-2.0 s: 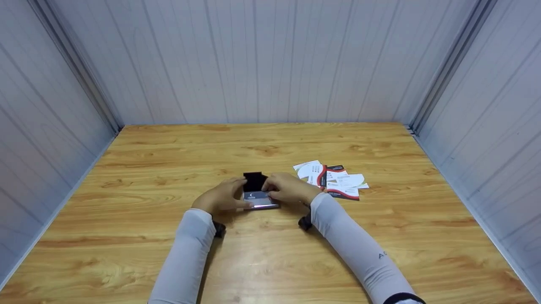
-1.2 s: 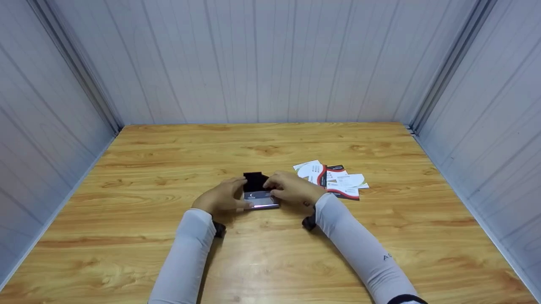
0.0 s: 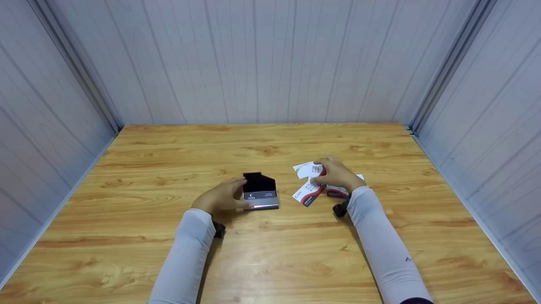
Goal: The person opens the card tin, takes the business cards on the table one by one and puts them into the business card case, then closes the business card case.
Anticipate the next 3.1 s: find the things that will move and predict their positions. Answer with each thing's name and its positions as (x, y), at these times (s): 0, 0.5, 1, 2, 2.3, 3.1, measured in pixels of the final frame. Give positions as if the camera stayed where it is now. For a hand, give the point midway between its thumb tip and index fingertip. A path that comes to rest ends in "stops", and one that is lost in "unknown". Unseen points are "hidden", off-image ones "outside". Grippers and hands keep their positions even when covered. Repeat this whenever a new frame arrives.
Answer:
right hand: (310, 170) (313, 169) (312, 170) (317, 169) (318, 158) (321, 159)

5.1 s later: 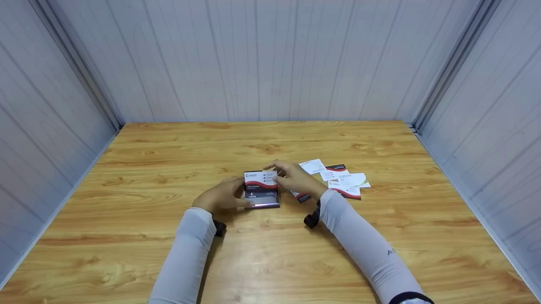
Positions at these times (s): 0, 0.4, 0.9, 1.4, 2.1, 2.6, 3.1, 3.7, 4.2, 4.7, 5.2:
white business card with red and black wave: (261, 180) (260, 184) (260, 190) stops
right hand: (266, 172) (265, 176) (265, 183) (265, 189) (265, 190) (274, 182) (297, 181) (308, 187) (311, 191) (309, 189) (307, 178)

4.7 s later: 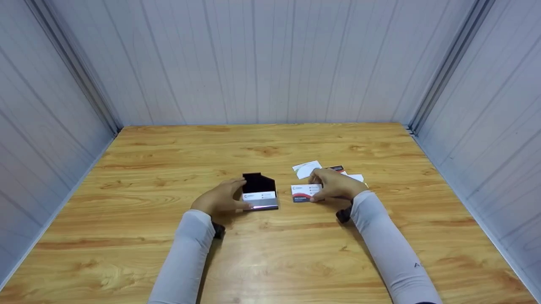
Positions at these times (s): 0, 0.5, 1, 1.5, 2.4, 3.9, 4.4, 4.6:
white business card with red and black wave: (306, 193) (303, 188) (296, 183) (283, 182) (258, 189) (258, 196) stops
right hand: (307, 190) (305, 180) (300, 174) (286, 174) (262, 180) (263, 191) (270, 182) (280, 174)

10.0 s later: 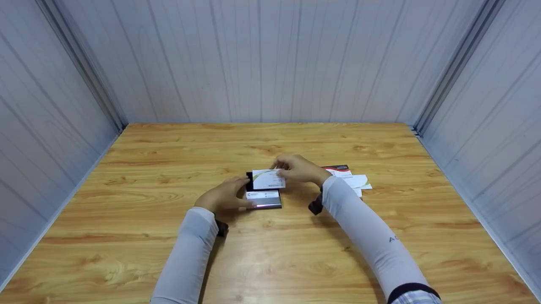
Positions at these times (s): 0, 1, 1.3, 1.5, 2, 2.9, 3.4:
white business card with green arc: (269, 179) (262, 190) stops
right hand: (272, 170) (265, 183) (266, 187) (265, 189) (265, 190) (264, 191) (279, 179)

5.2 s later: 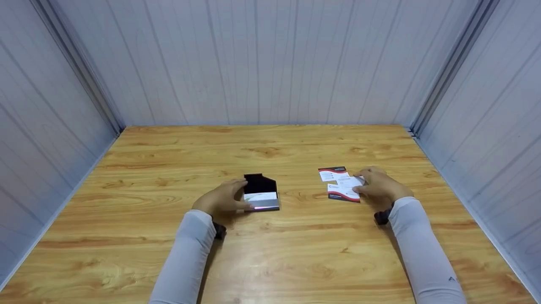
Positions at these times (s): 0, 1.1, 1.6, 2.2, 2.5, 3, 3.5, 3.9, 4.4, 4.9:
pair of white business cards: (350, 182) (353, 183) (354, 183) (355, 180) (355, 181) (350, 175) (323, 176) (300, 177) (271, 182) (258, 188)
right hand: (351, 180) (354, 185) (356, 186) (354, 181) (356, 175) (352, 168) (327, 170) (303, 171) (276, 175) (261, 179)

